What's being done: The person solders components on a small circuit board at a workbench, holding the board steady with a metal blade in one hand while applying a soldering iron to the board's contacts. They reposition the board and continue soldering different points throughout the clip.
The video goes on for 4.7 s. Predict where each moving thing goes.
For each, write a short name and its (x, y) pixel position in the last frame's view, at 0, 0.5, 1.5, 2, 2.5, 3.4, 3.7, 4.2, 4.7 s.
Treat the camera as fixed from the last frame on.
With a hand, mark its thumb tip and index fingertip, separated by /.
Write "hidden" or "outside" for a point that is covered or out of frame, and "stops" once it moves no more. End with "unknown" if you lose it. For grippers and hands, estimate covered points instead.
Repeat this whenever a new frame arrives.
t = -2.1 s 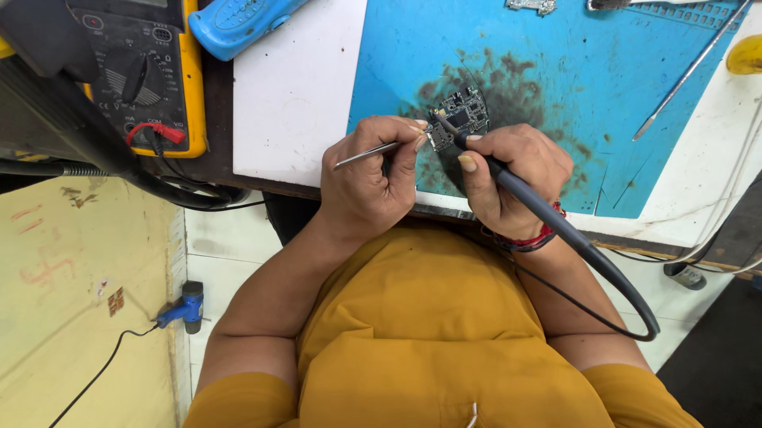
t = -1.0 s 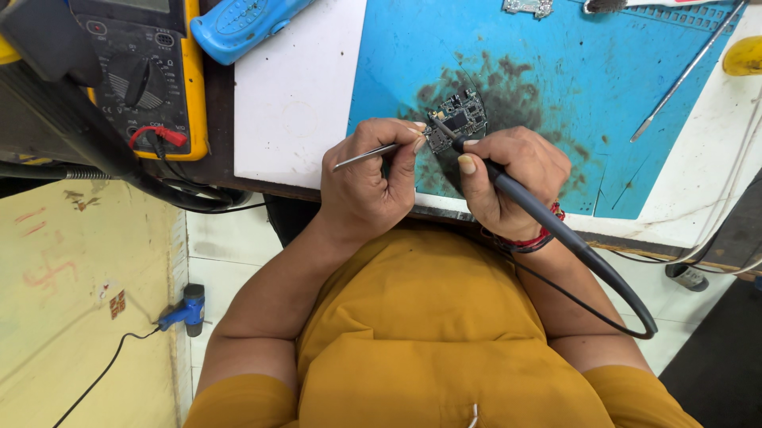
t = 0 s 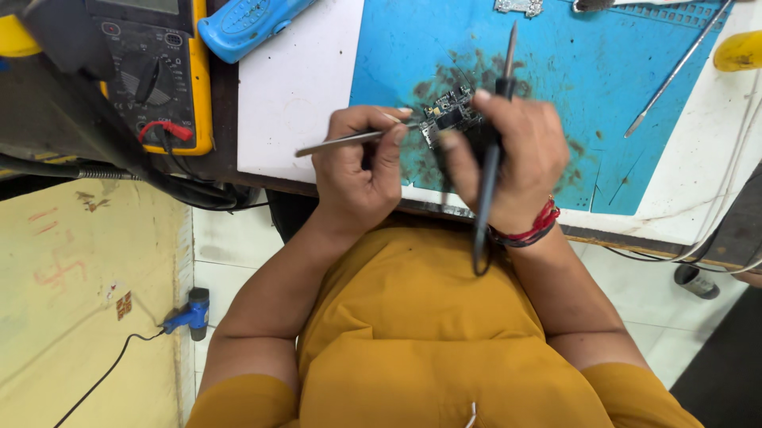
black and grey soldering iron: (493, 155) (511, 143) (592, 264) (471, 140) (544, 173) (535, 185) stops
metal tweezers: (355, 139) (333, 118) (289, 117) (338, 105) (368, 100) (374, 105) stops
small green circuit board: (450, 117) (453, 101) (453, 101) (440, 101) (448, 103) stops
left hand: (400, 128)/(385, 121) (373, 109)/(358, 94) (319, 102)/(304, 92) (394, 100)/(383, 88) (417, 98)/(405, 94) (422, 102)/(413, 99) stops
right hand: (446, 128)/(479, 92) (476, 113)/(504, 81) (576, 250)/(547, 202) (441, 131)/(464, 78) (490, 128)/(499, 119) (482, 142)/(492, 143) stops

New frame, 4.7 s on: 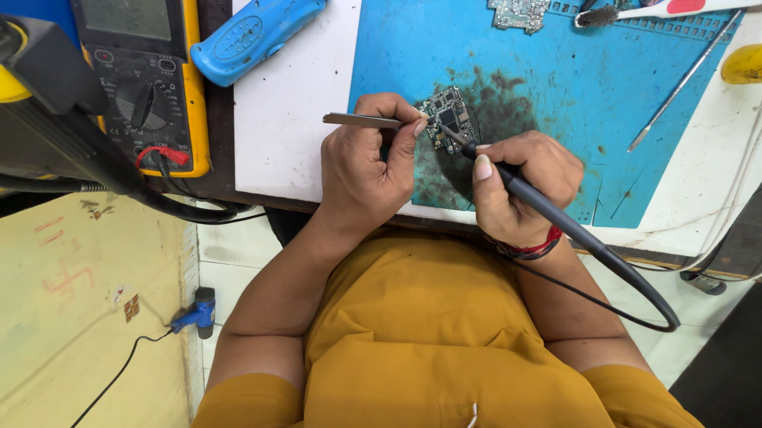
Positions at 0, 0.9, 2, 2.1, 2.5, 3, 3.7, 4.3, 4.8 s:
black and grey soldering iron: (537, 200) (522, 187) (505, 213) (505, 212) (505, 212) (505, 213) (482, 163) (562, 182) (552, 207)
left hand: (420, 117)/(411, 116) (422, 119)/(410, 115) (421, 120)/(410, 116) (423, 120)/(411, 116) (422, 120)/(411, 116) (423, 120)/(412, 117) (418, 117)/(405, 113) (435, 132)/(419, 125) (432, 127)/(417, 121)
right hand: (483, 155)/(490, 156) (487, 147)/(509, 127) (461, 167)/(480, 166) (462, 167)/(479, 166) (462, 166)/(480, 165) (463, 167)/(480, 165) (450, 142)/(469, 97) (520, 144)/(532, 120) (490, 160)/(502, 162)

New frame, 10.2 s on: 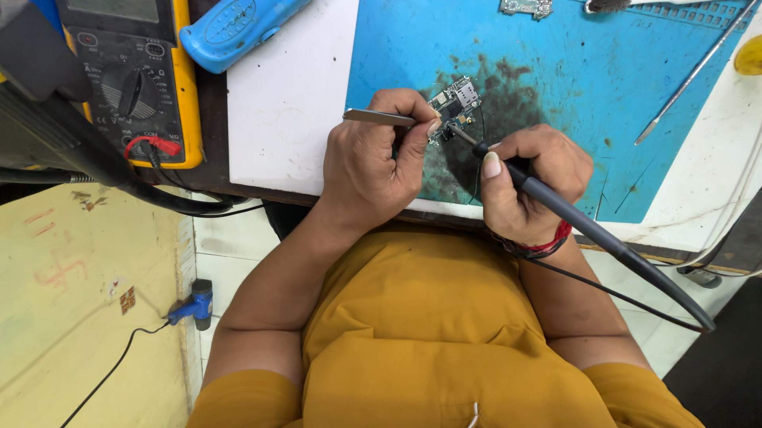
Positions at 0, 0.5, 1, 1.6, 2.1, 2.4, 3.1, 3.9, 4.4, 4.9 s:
black and grey soldering iron: (552, 202) (552, 201) (551, 201) (557, 204) (553, 202) (552, 202) (554, 203) (557, 198) (559, 195) (483, 154)

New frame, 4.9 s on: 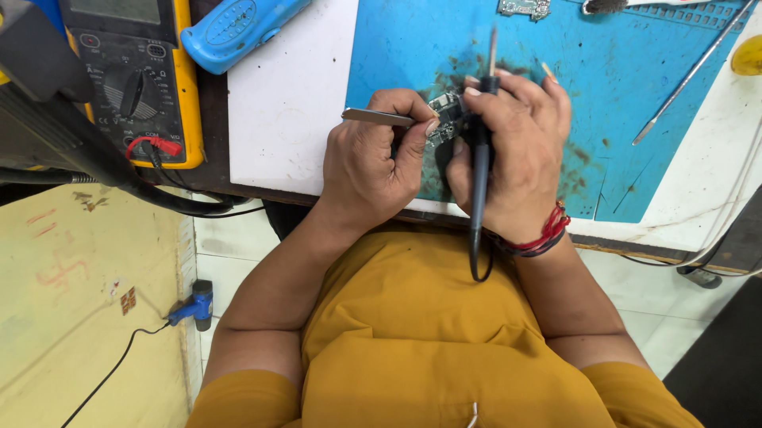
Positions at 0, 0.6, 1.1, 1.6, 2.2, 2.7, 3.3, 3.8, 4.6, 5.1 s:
black and grey soldering iron: (482, 155) (514, 156) (554, 185) (552, 185) (550, 186) (556, 190) (525, 182) (548, 199) stops
metal tweezers: (383, 118) (368, 114) (374, 113) stops
right hand: (464, 145)/(472, 96) (485, 138)/(525, 105) (488, 139)/(498, 138) (485, 141)/(496, 141) (484, 142)/(493, 141) (495, 144)/(508, 136) (497, 139)/(526, 126) (488, 147)/(499, 148) (483, 146)/(493, 149) (481, 145)/(492, 149)

